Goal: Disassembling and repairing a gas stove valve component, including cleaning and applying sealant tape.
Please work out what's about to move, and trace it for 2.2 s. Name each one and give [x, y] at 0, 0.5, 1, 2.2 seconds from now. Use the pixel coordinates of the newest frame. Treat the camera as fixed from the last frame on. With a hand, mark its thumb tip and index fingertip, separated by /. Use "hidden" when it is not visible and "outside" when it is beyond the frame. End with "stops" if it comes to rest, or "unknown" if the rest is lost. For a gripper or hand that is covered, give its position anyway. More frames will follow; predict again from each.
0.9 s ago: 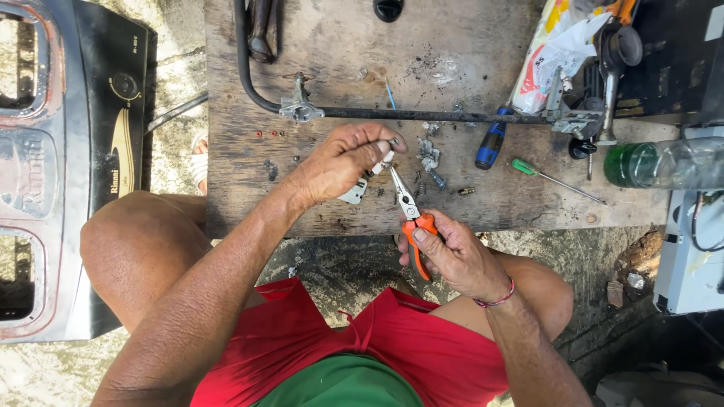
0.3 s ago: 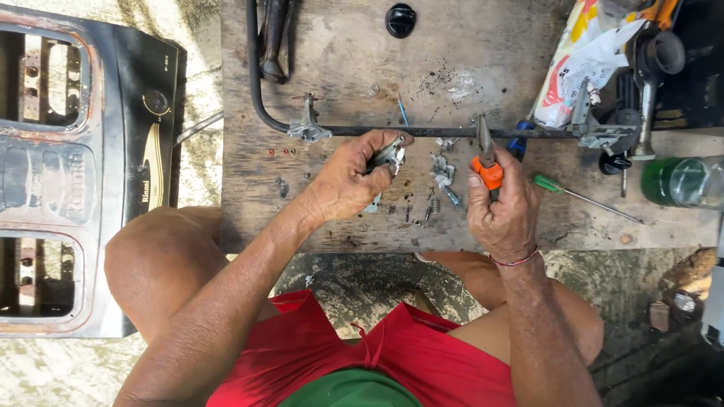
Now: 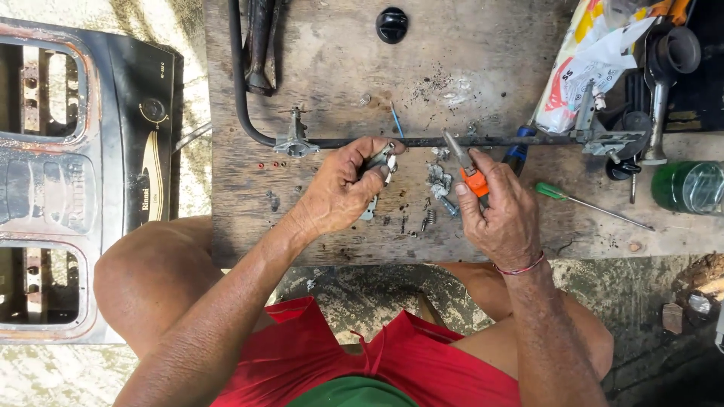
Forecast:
orange-handled needle-nose pliers: [474, 181] [459, 189] [456, 190] [499, 215]
small metal valve part with white ceramic igniter: [382, 163] [380, 154] [375, 155] [400, 199]
left hand: [380, 173]/[398, 156] [380, 166]/[396, 149] [369, 159]/[390, 148] [392, 191]/[415, 189]
right hand: [461, 182]/[471, 153] [443, 191]/[450, 161] [442, 194]/[449, 164] [504, 214]/[488, 180]

